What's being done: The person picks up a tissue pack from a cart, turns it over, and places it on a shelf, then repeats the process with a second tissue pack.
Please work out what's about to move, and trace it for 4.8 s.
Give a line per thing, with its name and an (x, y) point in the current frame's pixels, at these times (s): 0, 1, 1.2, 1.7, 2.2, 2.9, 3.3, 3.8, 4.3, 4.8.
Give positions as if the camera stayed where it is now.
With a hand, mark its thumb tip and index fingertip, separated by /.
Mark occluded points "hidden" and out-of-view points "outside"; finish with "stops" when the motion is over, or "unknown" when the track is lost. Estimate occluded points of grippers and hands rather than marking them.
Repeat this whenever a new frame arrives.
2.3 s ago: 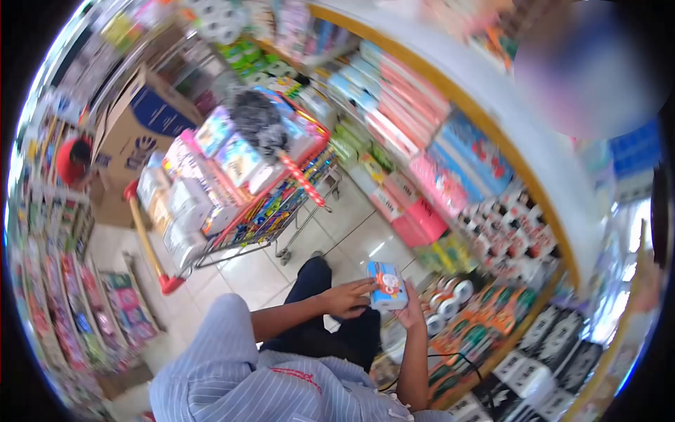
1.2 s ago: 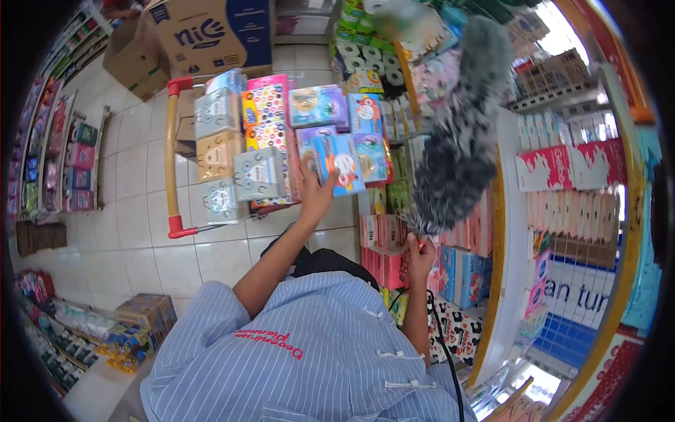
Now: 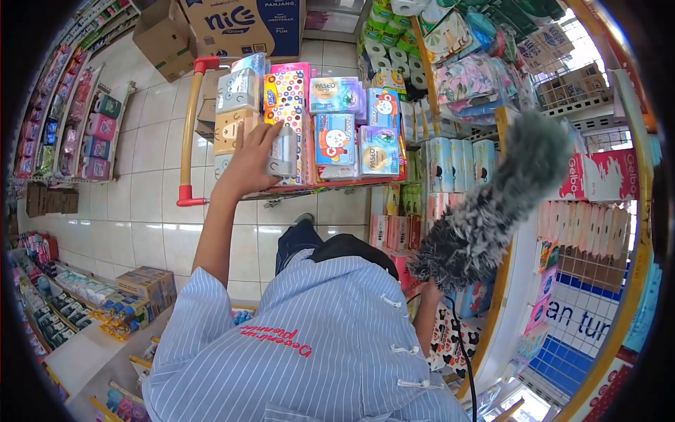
gray feather duster: (488, 211) (433, 252) (446, 286) (445, 338) (429, 350) (430, 358) (435, 364) (427, 363) (440, 372) (441, 367)
pale green Molang tissue pack: (275, 152) (430, 189) (460, 213) (480, 315) (469, 343) (464, 353) (472, 358) (464, 366) (476, 375) (483, 380)
left hand: (276, 178)/(279, 122) (376, 217)/(407, 157) (410, 205)/(423, 179) (443, 269)/(457, 260) (458, 299)/(458, 287) (457, 315)/(462, 302) (456, 322)/(460, 306) (461, 324)/(465, 315) (468, 329)/(476, 325) (477, 335)/(487, 327)
right hand: (425, 270)/(432, 263) (384, 308)/(394, 306) (379, 329)/(388, 327) (384, 359)/(396, 357) (378, 372)/(388, 371) (388, 382)/(396, 379) (392, 379)/(398, 379) (381, 383)/(393, 382) (389, 382)/(395, 384) (392, 376)/(400, 378)

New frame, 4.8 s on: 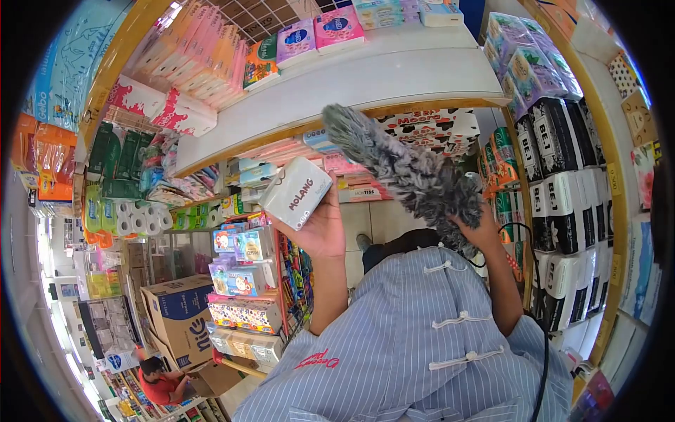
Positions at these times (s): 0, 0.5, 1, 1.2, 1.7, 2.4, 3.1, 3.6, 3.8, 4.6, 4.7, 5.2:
gray feather duster: (406, 172) (395, 196) (405, 193) (408, 195) (395, 210) (400, 177) (278, 126) (265, 100) (269, 97) (272, 91) stops
pale green Molang tissue pack: (296, 193) (298, 197) (318, 197) (315, 197) (317, 234) (286, 185) (255, 224) (265, 174) (275, 159) (356, 45) (361, 40) (515, 66)
left hand: (269, 209)/(280, 177) (272, 221)/(294, 180) (282, 205)/(303, 180) (282, 210)/(301, 183) (307, 250)/(297, 197) (295, 214)/(297, 176) (253, 254)/(257, 217) (259, 212)/(263, 176) (264, 196)/(277, 157) (314, 100)/(313, 57) (325, 90)/(319, 44) (456, 108)/(472, 43)
right hand: (450, 221)/(464, 201) (454, 235)/(468, 211) (459, 234)/(472, 211) (462, 236)/(472, 213) (464, 235)/(473, 209) (449, 225)/(461, 205) (353, 151)/(361, 121) (313, 108)/(309, 87) (313, 115)/(311, 78) (376, 65)/(420, 20) (374, 61)/(423, 14) (487, 111)/(549, 52)

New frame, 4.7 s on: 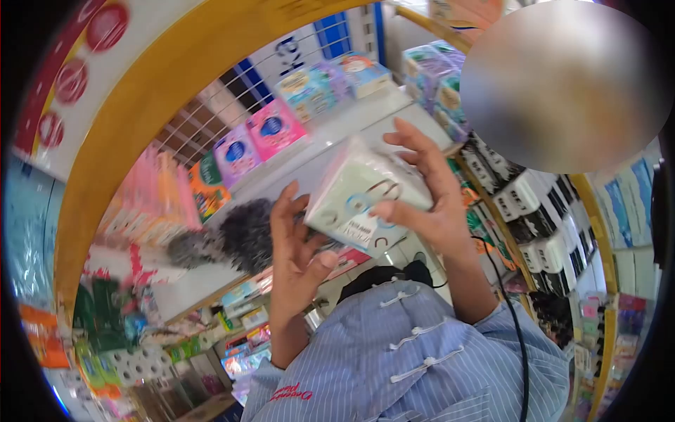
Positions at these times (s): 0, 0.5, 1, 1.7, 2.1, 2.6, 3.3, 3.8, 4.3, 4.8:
gray feather duster: (237, 237) (237, 237) (237, 237) (237, 237) (237, 237) (237, 237) (237, 237) (237, 237) (253, 220) (301, 272)
pale green Molang tissue pack: (366, 197) (508, 180) (591, 61) (595, 55) (592, 61) (597, 62) (600, 69) (600, 69) hidden hidden
left hand: (338, 254)/(292, 185) (461, 230)/(450, 144) (591, 69)/(556, 41) (596, 62)/(583, 50) (593, 66)/(582, 27) (608, 75)/(592, 44) (567, 76)/(574, 76) (474, 324)/(490, 301) outside/(316, 416) outside
right hand: (379, 211)/(398, 126) (489, 225)/(530, 147) (564, 227)/(575, 202) (568, 251)/(574, 242) (569, 240)/(576, 232) (564, 242)/(569, 231) (539, 257)/(539, 242) (454, 265)/(454, 242) (337, 212)/(328, 176) (380, 306)/(379, 283)

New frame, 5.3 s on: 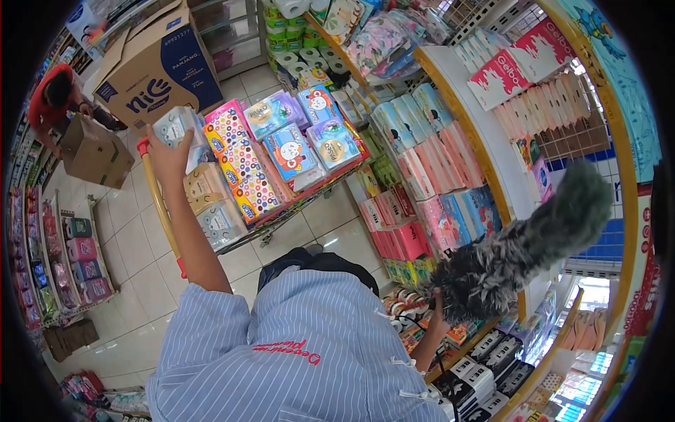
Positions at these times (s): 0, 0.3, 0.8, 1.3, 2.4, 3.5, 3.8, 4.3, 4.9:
gray feather duster: (517, 253) (490, 230) (443, 235) (424, 243) (420, 257) (405, 247) (393, 249) (403, 258) (432, 260)
pale green Molang tissue pack: (179, 131) (278, 127) (381, 171) (386, 172) (409, 201) (396, 202) (380, 211) (392, 207) (410, 218)
left hand: (192, 130)/(153, 124) (269, 144)/(254, 119) (370, 194)/(357, 130) (354, 177)/(373, 163) (389, 208)/(389, 170) (371, 177)/(385, 168) (370, 181)/(388, 181) (367, 204)/(383, 193) (375, 245)/(406, 188)
right hand: (440, 290)/(451, 287) (435, 280)/(441, 275) (411, 301)/(427, 294) (403, 307)/(415, 300) (403, 311)/(413, 304) (392, 313)/(401, 307) (395, 315)/(409, 306) (396, 312)/(407, 307) (418, 311)/(430, 304)

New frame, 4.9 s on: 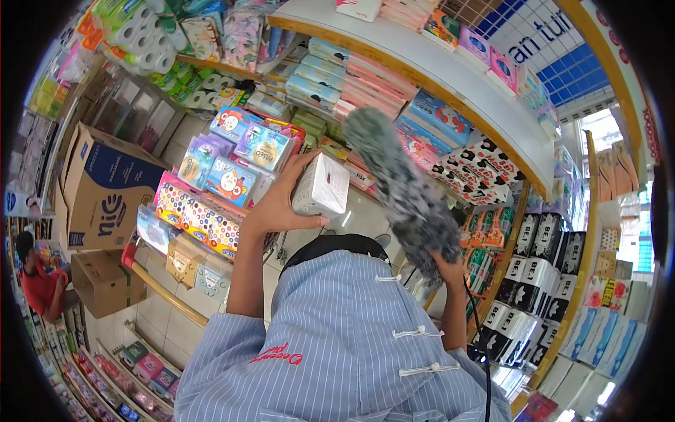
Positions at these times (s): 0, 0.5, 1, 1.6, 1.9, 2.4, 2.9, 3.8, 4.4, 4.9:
gray feather duster: (407, 195) (414, 191) (401, 194) (370, 203) (372, 198) (371, 155) (364, 7) (415, 34) (445, 55) (445, 55)
pale green Molang tissue pack: (322, 186) (309, 170) (305, 170) (291, 171) (297, 177) (275, 201) (305, 196) (425, 155) (579, 243) (573, 241)
left hand: (324, 223)/(320, 152) (300, 167)/(298, 146) (271, 167)/(300, 151) (260, 177)/(292, 151) (266, 176)/(301, 155) (240, 201)/(273, 178) (274, 190)/(303, 178) (400, 136)/(405, 132) (578, 234)/(566, 205) (573, 234)/(571, 229)
right hand: (427, 249)/(438, 234) (421, 245)/(427, 240) (409, 251)/(420, 240) (400, 259)/(409, 246) (402, 255)/(412, 239) (409, 208)/(419, 191) (413, 56)/(413, 35) (431, 218)/(474, 156) (566, 250)/(587, 260) (575, 273)/(579, 270)

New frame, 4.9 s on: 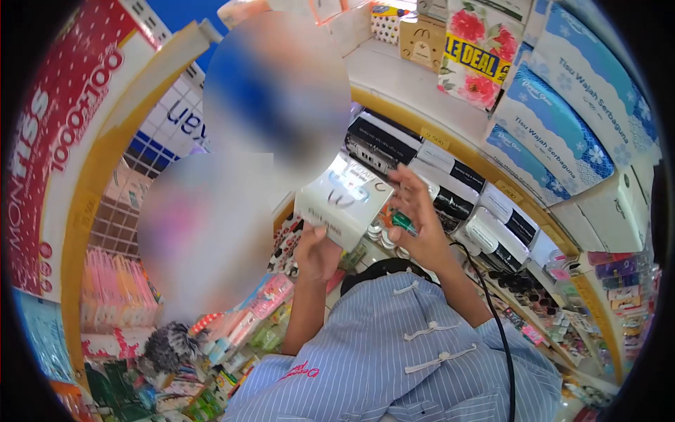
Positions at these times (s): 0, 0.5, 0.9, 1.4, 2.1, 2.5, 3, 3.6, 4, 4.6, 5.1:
pale green Molang tissue pack: (344, 200) (363, 173) (348, 80) outside outside (423, 2) outside (422, 3) (421, 5) (421, 5) hidden
left hand: (320, 229)/(329, 191) (333, 186)/(344, 169) (357, 106)/(310, 66) outside (424, 8)/outside (441, 28)/outside (431, 7)/outside outside (351, 127)/(357, 117) (303, 323)/(297, 313) outside/(308, 420)
right hand: (387, 236)/(404, 169) (382, 210)/(402, 176) (386, 212)/(395, 183) (410, 224)/(417, 206) (418, 217)/(422, 204) (415, 217)/(417, 207) (423, 225)/(421, 215) (453, 243)/(450, 232) (434, 245)/(428, 243) (245, 319)/(250, 312) (192, 357)/(177, 333)

